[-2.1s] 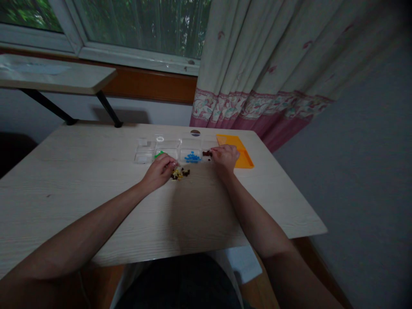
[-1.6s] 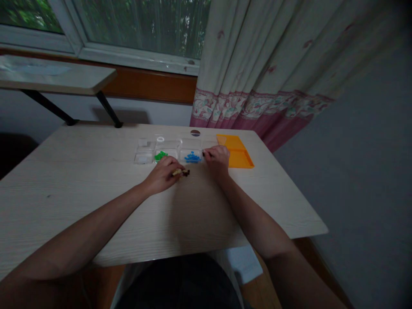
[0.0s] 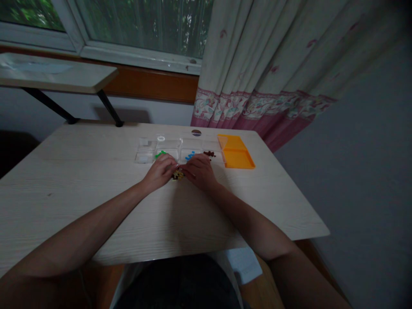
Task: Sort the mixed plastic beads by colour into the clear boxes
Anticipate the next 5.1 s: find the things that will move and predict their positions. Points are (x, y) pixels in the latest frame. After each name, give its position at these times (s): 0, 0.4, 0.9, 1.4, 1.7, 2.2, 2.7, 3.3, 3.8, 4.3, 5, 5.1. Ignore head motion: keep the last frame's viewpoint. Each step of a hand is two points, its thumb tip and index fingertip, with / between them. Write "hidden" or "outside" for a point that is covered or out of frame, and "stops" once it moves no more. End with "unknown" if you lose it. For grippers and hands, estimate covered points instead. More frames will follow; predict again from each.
small dark brown bead: (179, 166) (179, 166) (210, 151) hidden hidden hidden hidden hidden hidden hidden hidden hidden
small dark brown bead: hidden hidden hidden hidden hidden hidden (183, 174) (179, 165) (176, 164) (178, 166) (210, 152) (209, 152)
left hand: (178, 165)/(176, 169) (178, 166)/(176, 172) (177, 165)/(177, 169) (178, 164)/(178, 169) (179, 169)/(183, 168) (184, 180)/(186, 175) (183, 178)/(183, 177) (178, 165)/(177, 168) (176, 163)/(178, 159) (176, 166)/(181, 160) stops
right hand: (181, 171)/(179, 168) (181, 172)/(179, 170) (212, 149)/(211, 150) (215, 149)/(213, 149) (213, 149)/(211, 149) (208, 151)/(206, 152) (207, 152)/(205, 152) (198, 156)/(197, 156) (178, 169)/(177, 166) (180, 168)/(179, 167) (213, 150)/(212, 150) (212, 150)/(211, 151)

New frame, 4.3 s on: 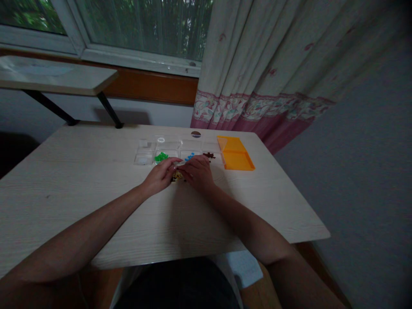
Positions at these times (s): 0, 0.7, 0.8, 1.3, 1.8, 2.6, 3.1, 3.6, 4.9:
small dark brown bead: (177, 167) (210, 153) (209, 154) hidden hidden hidden hidden hidden hidden
small dark brown bead: hidden hidden hidden hidden hidden (180, 171) (179, 167) (179, 169) (206, 152)
left hand: (176, 167)/(181, 161) (176, 169)/(183, 163) (176, 169)/(183, 163) (177, 173)/(185, 170) (184, 184)/(185, 181) (179, 171)/(180, 173) (178, 168)/(177, 171) (178, 168)/(178, 164) (175, 168)/(179, 163)
right hand: (180, 170)/(178, 168) (212, 151)/(212, 152) (212, 152)/(211, 152) (212, 151)/(211, 151) (209, 151)/(207, 153) (201, 155)/(200, 156) (184, 170)/(183, 170) (181, 173)/(179, 170) (207, 152)/(206, 153)

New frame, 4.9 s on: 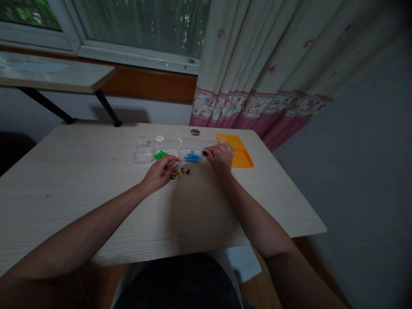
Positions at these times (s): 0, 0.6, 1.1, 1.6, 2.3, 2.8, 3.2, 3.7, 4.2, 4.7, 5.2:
small dark brown bead: hidden hidden hidden hidden (181, 169) (177, 165) (178, 168) (178, 167) (208, 150) hidden hidden
left hand: (174, 166)/(178, 161) (174, 166)/(179, 162) (183, 179)/(187, 170) (184, 180)/(189, 174) (180, 169)/(179, 171) (176, 163)/(172, 168) (177, 165)/(172, 170) (178, 166)/(173, 174) (178, 165)/(175, 171) (177, 165)/(176, 171) (180, 172)/(183, 169)
right hand: (206, 149)/(205, 150) (212, 149)/(211, 148) (200, 153)/(199, 153) (198, 154)/(197, 154) (194, 158)/(192, 158) (179, 171)/(179, 166) (179, 172)/(177, 170) (179, 171)/(177, 169) (211, 149)/(210, 148) (210, 150)/(209, 151) (207, 149)/(205, 152)

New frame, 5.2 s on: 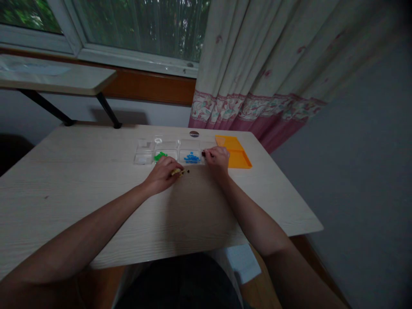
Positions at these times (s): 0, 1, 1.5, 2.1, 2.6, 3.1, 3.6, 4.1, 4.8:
small dark brown bead: hidden hidden (183, 176) (176, 166) (176, 168) (176, 168) (203, 152) (209, 152) hidden
left hand: (180, 173)/(183, 170) (181, 178)/(184, 172) (183, 181)/(184, 179) (176, 166)/(175, 167) (176, 167)/(177, 164) (177, 167)/(180, 165) (174, 163)/(178, 163) (173, 164)/(178, 162) (180, 176)/(184, 167)
right hand: (206, 151)/(204, 153) (198, 155)/(197, 157) (198, 155)/(197, 157) (187, 165)/(185, 164) (180, 173)/(177, 170) (179, 173)/(177, 172) (203, 152)/(202, 153) (211, 150)/(209, 150) (199, 154)/(198, 154)

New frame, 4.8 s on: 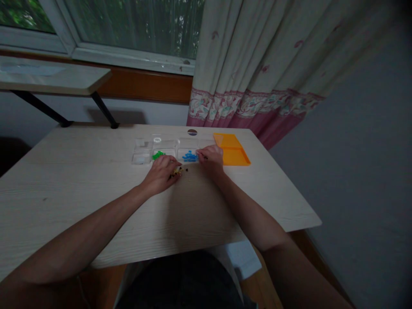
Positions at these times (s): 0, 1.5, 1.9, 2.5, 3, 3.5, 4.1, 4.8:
small dark brown bead: hidden hidden hidden (179, 170) (175, 167) (174, 167) (195, 153) (208, 148)
left hand: (179, 175)/(182, 166) (179, 175)/(181, 174) (179, 175)/(181, 171) (179, 172)/(178, 172) (175, 165)/(174, 162) (175, 166)/(176, 163) (173, 163)/(177, 161) (175, 168)/(179, 164)
right hand: (198, 153)/(197, 153) (192, 157)/(191, 157) (192, 157)/(191, 157) (191, 158)/(189, 158) (178, 171)/(177, 168) (176, 170)/(177, 168) (197, 153)/(196, 154) (210, 147)/(208, 147)

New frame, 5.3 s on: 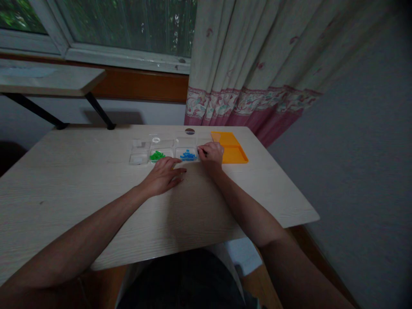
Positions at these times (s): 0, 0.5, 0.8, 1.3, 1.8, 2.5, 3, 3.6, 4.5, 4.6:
small dark brown bead: (184, 171) (183, 173) (180, 172) (173, 164) (175, 162) (204, 149) hidden hidden hidden hidden
left hand: (182, 179)/(187, 171) (182, 181)/(184, 178) (179, 174)/(179, 173) (173, 163)/(170, 167) (174, 163)/(175, 165) (168, 166)/(167, 166) (166, 169)/(168, 168) (169, 170)/(175, 168) (174, 182)/(168, 177) (174, 183)/(169, 177)
right hand: (199, 148)/(197, 148) (198, 148)/(197, 149) (198, 149)/(197, 150) (175, 168)/(174, 165) (178, 165)/(176, 164) (205, 148)/(204, 148) (206, 147)/(205, 148) (200, 149)/(199, 150) (180, 174)/(176, 172) (181, 174)/(178, 171)

